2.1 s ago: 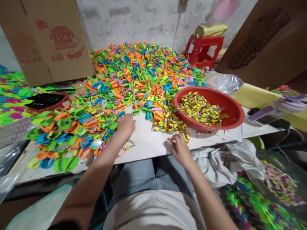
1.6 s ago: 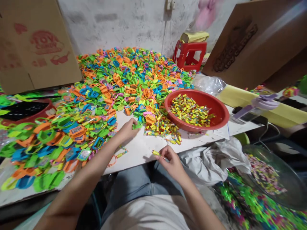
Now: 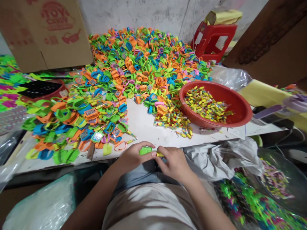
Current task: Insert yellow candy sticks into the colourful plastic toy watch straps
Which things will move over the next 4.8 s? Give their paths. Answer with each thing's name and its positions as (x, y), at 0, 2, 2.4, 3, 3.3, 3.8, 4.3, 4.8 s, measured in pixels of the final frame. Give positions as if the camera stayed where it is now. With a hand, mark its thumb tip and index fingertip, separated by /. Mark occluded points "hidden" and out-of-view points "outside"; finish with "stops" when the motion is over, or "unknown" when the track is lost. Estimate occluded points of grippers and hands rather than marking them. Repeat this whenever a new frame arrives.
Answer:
green toy watch: hidden (147, 104) (142, 112) (145, 105) (144, 100) (163, 145) (159, 146) (154, 150)
left hand: (154, 152)/(155, 147) (148, 106)/(146, 106) (154, 115)/(152, 112) (146, 108)/(146, 102) (149, 102)/(148, 99) (150, 145)/(145, 137) (146, 136)/(147, 144) (151, 143)/(144, 150)
right hand: (154, 155)/(156, 154) (169, 135)/(168, 135) (164, 138)/(163, 137) (159, 147)/(156, 148) (163, 142)/(160, 142) (173, 136)/(166, 138) (168, 147)/(170, 150) (160, 151)/(166, 155)

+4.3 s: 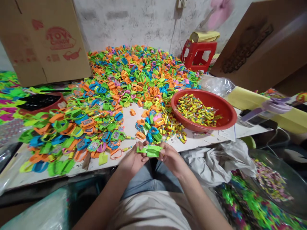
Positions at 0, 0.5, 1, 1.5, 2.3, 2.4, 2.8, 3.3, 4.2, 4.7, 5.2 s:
green toy watch: (152, 151) (148, 155) (146, 154) (144, 158) (140, 163) (140, 163) (143, 162) (140, 162) (139, 160) (140, 158) (138, 156)
yellow candy stick: hidden hidden (152, 155) hidden hidden hidden (150, 162) (151, 163) (152, 158) (151, 158) (149, 159)
left hand: (139, 142)/(141, 150) (144, 149)/(139, 156) (147, 153)/(141, 154) (149, 158)/(149, 161) (139, 152)/(143, 160) (139, 151)/(143, 158) (141, 158)/(142, 166) (144, 159)/(141, 166) (147, 165)/(144, 153) (148, 162)/(144, 150) (144, 156)/(143, 151)
right hand: (160, 151)/(163, 154) (153, 156)/(159, 160) (147, 158)/(152, 154) (143, 171)/(150, 172) (138, 162)/(141, 166) (139, 162)/(142, 166) (143, 162)/(146, 167) (143, 162)/(144, 167) (152, 160)/(155, 158) (154, 161)/(150, 160) (147, 162)/(149, 156)

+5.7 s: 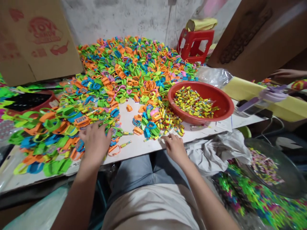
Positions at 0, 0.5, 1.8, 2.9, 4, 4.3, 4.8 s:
orange toy watch: (138, 131) (140, 130) (143, 136) (147, 145) (129, 148) (27, 120) hidden
yellow candy stick: hidden hidden hidden (157, 144) (142, 144) (47, 108) hidden
left hand: (111, 127)/(109, 126) (141, 129)/(140, 127) (146, 139)/(141, 130) (151, 147)/(149, 151) (134, 148)/(130, 150) (44, 114)/(34, 108) (24, 112)/(26, 110)
right hand: (168, 142)/(161, 138) (158, 139)/(155, 137) (160, 129)/(159, 129) (157, 145)/(157, 145) (147, 149)/(147, 140) (173, 143)/(173, 143) (174, 142)/(176, 142)

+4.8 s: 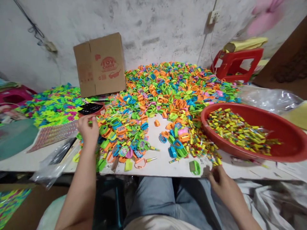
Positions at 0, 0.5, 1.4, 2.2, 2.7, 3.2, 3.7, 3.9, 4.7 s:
blue toy watch: (172, 152) (172, 152) (174, 151) (171, 156) (175, 164) (175, 167) (174, 174) (173, 175) (149, 155)
yellow candy stick: hidden hidden (191, 172) (182, 169) (189, 169) (187, 169) (186, 179) (186, 183) hidden
yellow candy stick: hidden hidden hidden hidden hidden hidden hidden (174, 159) (174, 166)
light green toy watch: (195, 167) (196, 167) (195, 160) stops
left hand: (94, 118)/(94, 117) (170, 155)/(170, 152) (176, 155)/(176, 147) (177, 160)/(172, 149) (181, 172)/(176, 154) (181, 175)/(177, 156) (182, 175)/(177, 165) (180, 178)/(178, 171) (170, 147)/(170, 143)
right hand: (208, 173)/(212, 173) (199, 170)/(195, 165) (191, 173)/(185, 170) (183, 170)/(181, 169) (189, 170)/(187, 166) (189, 172)/(186, 170) (182, 181)/(187, 181) (179, 182)/(182, 182) (176, 171)/(176, 169)

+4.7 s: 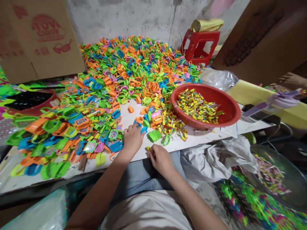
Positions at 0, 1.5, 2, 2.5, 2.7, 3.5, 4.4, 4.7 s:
blue toy watch: (143, 130) (147, 153) (146, 156) (148, 159) (148, 160) (139, 158) (118, 144) (118, 144)
yellow candy stick: (148, 149) hidden (157, 155) (161, 157) (161, 157) (151, 162) hidden hidden
left hand: (144, 132)/(143, 129) (153, 155)/(153, 143) (153, 160)/(153, 148) (155, 163)/(155, 148) (155, 163)/(155, 148) (148, 159)/(149, 153) (151, 138)/(152, 130) (152, 142)/(150, 135)
right hand: (150, 152)/(150, 152) (156, 157)/(153, 159) (158, 159)/(155, 157) (163, 160)/(159, 158) (162, 159)/(159, 158) (149, 163)/(150, 165) (175, 137)/(170, 131) (172, 139)/(173, 139)

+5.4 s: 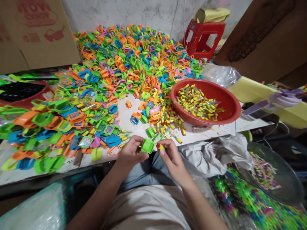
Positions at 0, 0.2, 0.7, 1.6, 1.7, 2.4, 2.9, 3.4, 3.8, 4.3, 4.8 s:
green toy watch: (148, 146) (147, 150) (146, 151) (128, 137) (119, 131) hidden hidden hidden hidden hidden hidden
yellow candy stick: (160, 147) (161, 148) (160, 151) (136, 135) (126, 127) hidden hidden hidden hidden hidden hidden
orange toy watch: (137, 116) (137, 116) (137, 116) (137, 116) (137, 116) (138, 113) (138, 136) (140, 146) (147, 146) (151, 144) (151, 146)
yellow candy stick: hidden hidden hidden hidden hidden (171, 140) (156, 143) (153, 155) (156, 156) (160, 152) (158, 156)
left hand: (150, 154)/(143, 141) (153, 157)/(147, 143) (154, 157)/(149, 144) (134, 138)/(130, 130) (123, 132)/(121, 124) (137, 115)/(139, 115) (145, 137)/(142, 130) (150, 151)/(145, 141) (148, 145)/(151, 138) (145, 144)/(152, 143) (145, 143)/(151, 136)
right hand: (161, 150)/(158, 145) (162, 150)/(159, 146) (160, 154)/(161, 152) (165, 139)/(169, 133) (174, 139)/(176, 134) (169, 140)/(170, 139) (154, 146)/(150, 139) (151, 159)/(147, 155) (152, 156)/(149, 156) (155, 150)/(154, 153) (154, 153)/(151, 155)

